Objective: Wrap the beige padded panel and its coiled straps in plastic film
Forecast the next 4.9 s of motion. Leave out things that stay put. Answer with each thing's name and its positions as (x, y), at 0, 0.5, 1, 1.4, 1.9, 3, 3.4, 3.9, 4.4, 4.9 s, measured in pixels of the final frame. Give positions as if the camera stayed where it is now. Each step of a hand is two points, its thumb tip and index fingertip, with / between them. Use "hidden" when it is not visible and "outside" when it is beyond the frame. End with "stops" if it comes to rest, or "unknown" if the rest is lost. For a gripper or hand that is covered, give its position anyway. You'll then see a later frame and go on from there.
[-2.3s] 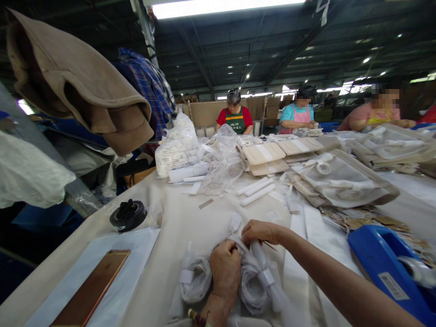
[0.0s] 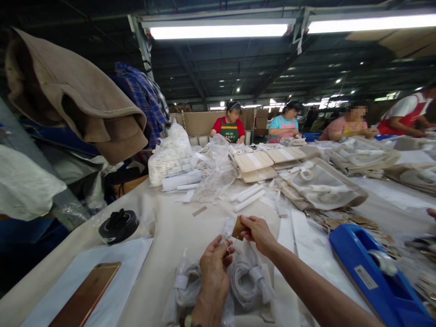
small brown tag: (239, 227) (236, 237) (233, 243) (233, 246) hidden (231, 252) (231, 255) (229, 246) (248, 229) hidden
left hand: (226, 242)/(221, 236) (225, 243)/(219, 235) (223, 242)/(215, 236) (228, 243)/(217, 235) (227, 241)/(219, 234) (228, 250)/(217, 244) (231, 254)/(218, 248) (230, 243)/(219, 238) (237, 246)/(241, 242) (232, 243)/(236, 233)
right hand: (240, 217)/(240, 222) (231, 228)/(234, 229) (231, 240)/(228, 239) (234, 244)/(226, 249) (234, 250)/(221, 243) (242, 243)/(233, 244) (242, 244)/(233, 244) (244, 249)/(231, 238) (241, 235)/(234, 233) (250, 232)/(249, 241)

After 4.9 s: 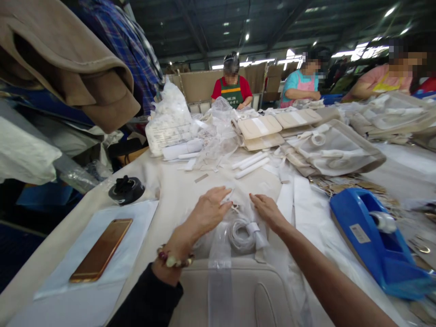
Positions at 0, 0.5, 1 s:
beige padded panel with coiled straps: (225, 298) (215, 317) (205, 326)
left hand: (230, 204)/(234, 196) (168, 273)/(175, 255) (177, 255)/(187, 262)
right hand: (249, 195)/(248, 203) (271, 282)/(265, 263) (261, 280)/(253, 262)

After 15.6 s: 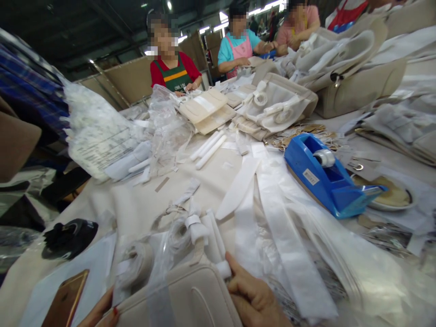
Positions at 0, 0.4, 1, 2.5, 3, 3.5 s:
beige padded panel with coiled straps: (174, 307) (176, 318) outside hidden hidden outside
white wrapping strip: (238, 187) (238, 187) (238, 187) (238, 187) (246, 170) (68, 196)
right hand: (225, 297)/(220, 307) (231, 260)/(239, 271) (232, 268)/(242, 277) (140, 234)/(152, 227) unknown

